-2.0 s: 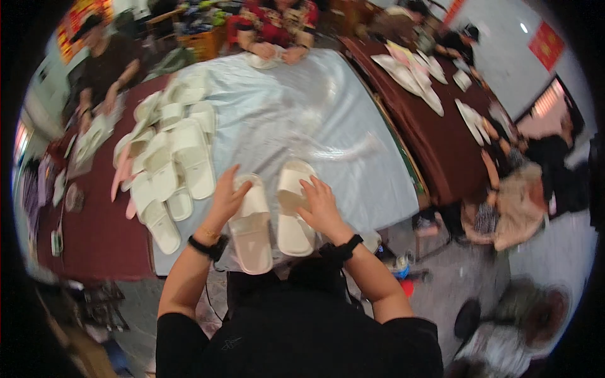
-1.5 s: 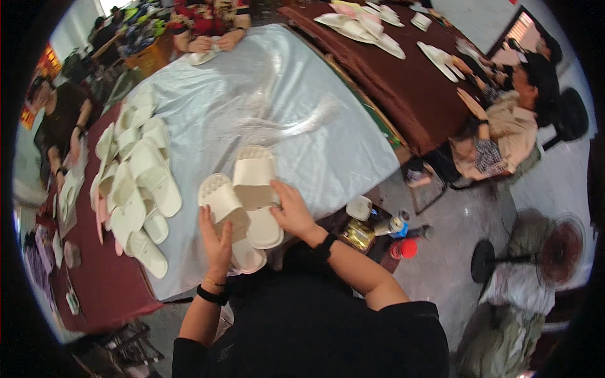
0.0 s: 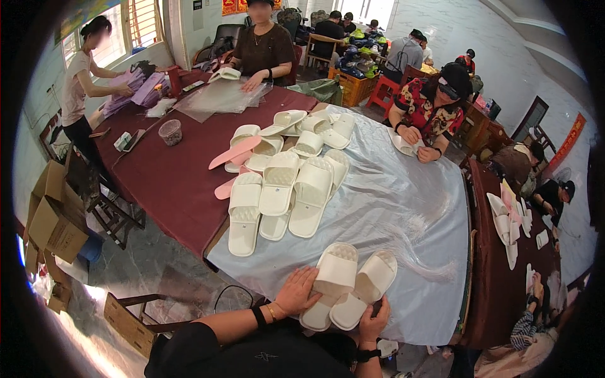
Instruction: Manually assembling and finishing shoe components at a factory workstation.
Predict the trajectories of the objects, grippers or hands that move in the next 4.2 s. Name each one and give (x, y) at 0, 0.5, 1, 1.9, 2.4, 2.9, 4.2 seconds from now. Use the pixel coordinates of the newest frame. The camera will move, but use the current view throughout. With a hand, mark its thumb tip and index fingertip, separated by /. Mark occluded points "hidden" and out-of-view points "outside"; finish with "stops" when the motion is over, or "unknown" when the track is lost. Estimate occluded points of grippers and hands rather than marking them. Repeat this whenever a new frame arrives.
cream slide slipper: (330, 284) (334, 280) (336, 272) (337, 267) (338, 263) stops
thin clear plastic tie: hidden hidden hidden hidden hidden (412, 265) (427, 258)
left hand: (320, 294)/(316, 270) (315, 292)/(314, 271) (314, 284)/(311, 270) (317, 278)/(313, 260) (311, 281)/(312, 264) (278, 283)/(275, 276) (200, 348)/(201, 348)
right hand: (371, 308)/(384, 296) (368, 311)/(381, 300) (363, 316)/(377, 304) (372, 300)/(377, 293) (373, 303)/(378, 294) (411, 270)/(411, 266) (425, 257)/(425, 257)

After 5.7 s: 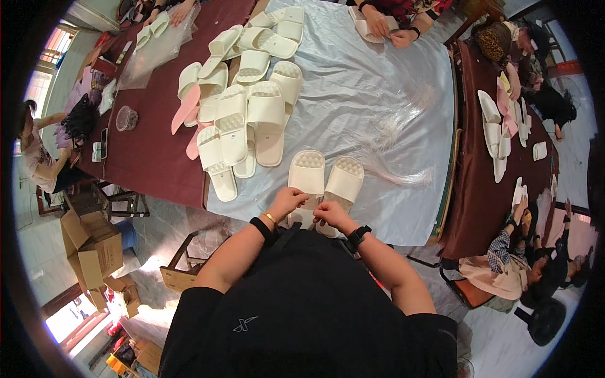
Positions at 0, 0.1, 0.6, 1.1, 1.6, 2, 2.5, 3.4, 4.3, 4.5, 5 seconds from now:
thin clear plastic tie: (313, 202) (312, 202) (306, 182) (309, 187) (306, 187) (307, 194) (329, 193) (334, 190) (347, 171) (339, 171) (334, 167)
left hand: (308, 195)/(307, 199) (308, 194)/(306, 198) (305, 168)/(304, 163) (311, 173)/(307, 174) (311, 172)/(307, 176) (306, 163)/(305, 168) (327, 163)/(323, 163) (344, 177)/(341, 177) (345, 176)/(343, 176) (339, 173)/(339, 174) (332, 170)/(332, 169)
right hand: (314, 212)/(314, 217) (316, 214)/(316, 219) (307, 198)/(305, 199) (308, 192)/(306, 193) (305, 190)/(302, 192) (309, 205)/(308, 207) (336, 213)/(336, 213) (331, 209)/(336, 196) (351, 180)/(352, 167) (338, 178)/(335, 170) (338, 171)/(337, 169)

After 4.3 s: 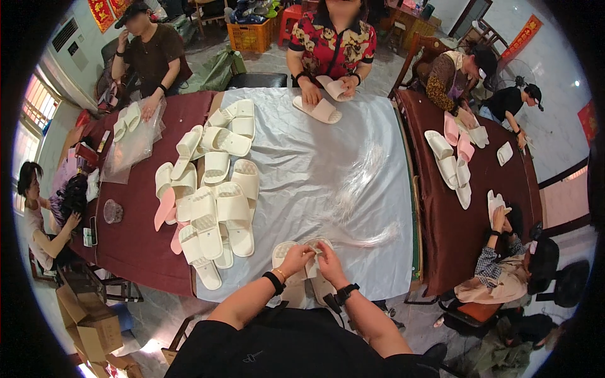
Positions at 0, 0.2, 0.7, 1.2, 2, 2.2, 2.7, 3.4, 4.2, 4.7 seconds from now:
cream slide slipper: (291, 272) (291, 272) (291, 272) (291, 272) (291, 272) (291, 272) (291, 272) (291, 272) (290, 271) (270, 255)
cream slide slipper: (321, 272) (321, 272) (321, 272) (321, 272) (321, 272) (321, 272) (321, 272) (321, 272) (320, 265) (311, 249)
left hand: (314, 253)/(313, 253) (308, 251)/(309, 252) (301, 250)/(302, 250) (302, 257)/(301, 255) (308, 259)/(306, 257) (307, 258)/(305, 255) (312, 255)/(309, 252) (311, 258)/(310, 253) (284, 270)/(276, 265) (266, 247)/(249, 237)
right hand: (320, 256)/(319, 244) (309, 256)/(305, 249) (307, 250)/(307, 248) (309, 254)/(308, 250) (312, 259)/(312, 257) (310, 258)/(311, 256) (316, 249)/(317, 250) (313, 250)/(314, 252) (326, 263)/(333, 255) (313, 247)/(311, 239)

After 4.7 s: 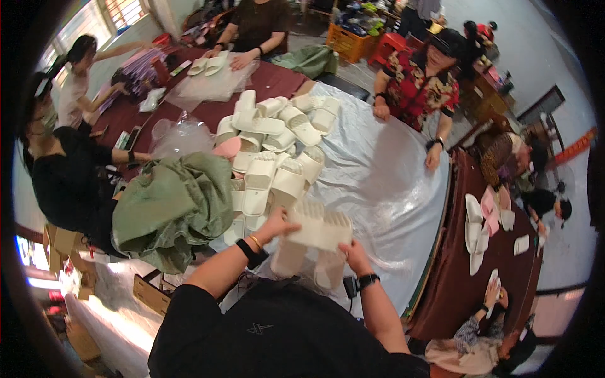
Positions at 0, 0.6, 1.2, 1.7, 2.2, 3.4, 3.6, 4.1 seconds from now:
cream slide slipper: (297, 236) (291, 168) stops
cream slide slipper: (332, 248) (316, 173) stops
left hand: (300, 227)/(286, 212) (263, 230)/(262, 224) (274, 258)/(272, 252) (298, 281)/(297, 274) (318, 304)/(325, 295) (311, 293)/(321, 288) (303, 251)/(306, 252) (293, 266)/(293, 264)
right hand: (339, 245)/(339, 238) (367, 267)/(368, 267) (366, 324)/(363, 326) (339, 299)/(339, 298) (339, 298)/(339, 298) (387, 283)/(387, 283) (415, 281)/(415, 280) (432, 312)/(431, 314)

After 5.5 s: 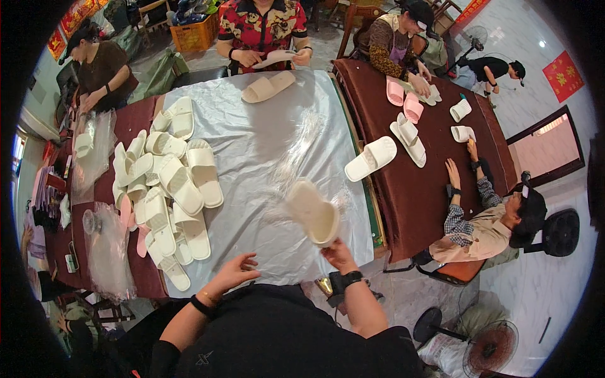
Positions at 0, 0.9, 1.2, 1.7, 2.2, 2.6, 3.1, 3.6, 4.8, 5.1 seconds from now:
cream slide slipper: (314, 214) (217, 253) (224, 252) (212, 239) (225, 251) (255, 252) (265, 248) (295, 239) (302, 244) (302, 244)
cream slide slipper: (371, 159) (341, 170) (339, 170) (348, 172) (309, 196) (287, 233) (284, 226) (315, 216) hidden hidden
left hand: (258, 272)/(256, 260) (227, 265)/(221, 261) (238, 284)/(227, 283) (204, 266)/(204, 261) (227, 231)/(232, 227) (240, 251)/(237, 244) (215, 286)/(214, 283) (210, 261)/(198, 253) (91, 232)/(102, 228) (113, 245)/(124, 239)
right hand: (326, 242)/(326, 234) (346, 172)/(348, 169) (329, 176)/(333, 171) (348, 174)/(350, 173) (322, 211)/(324, 193) (283, 259)/(288, 243) (282, 240)/(281, 236) (311, 227)/(311, 222) (158, 154)/(162, 147) (167, 132)/(176, 133)

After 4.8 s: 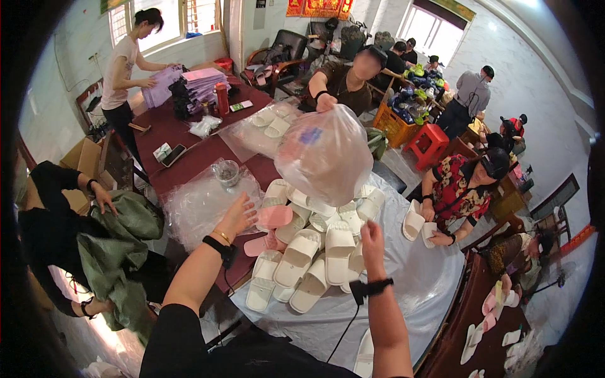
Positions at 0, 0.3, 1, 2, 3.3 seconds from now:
printed plastic bag with round brown contents: (324, 157) (324, 157) (307, 150) (377, 252) (386, 348)
left hand: (242, 191)/(248, 198) (248, 223)/(256, 228) (294, 159)/(289, 160) (329, 279)/(317, 231) (310, 320)/(302, 307)
right hand: (364, 227)/(366, 223) (369, 211)/(368, 214) (351, 211)/(358, 206) (400, 307)/(406, 280) (379, 350)/(387, 340)

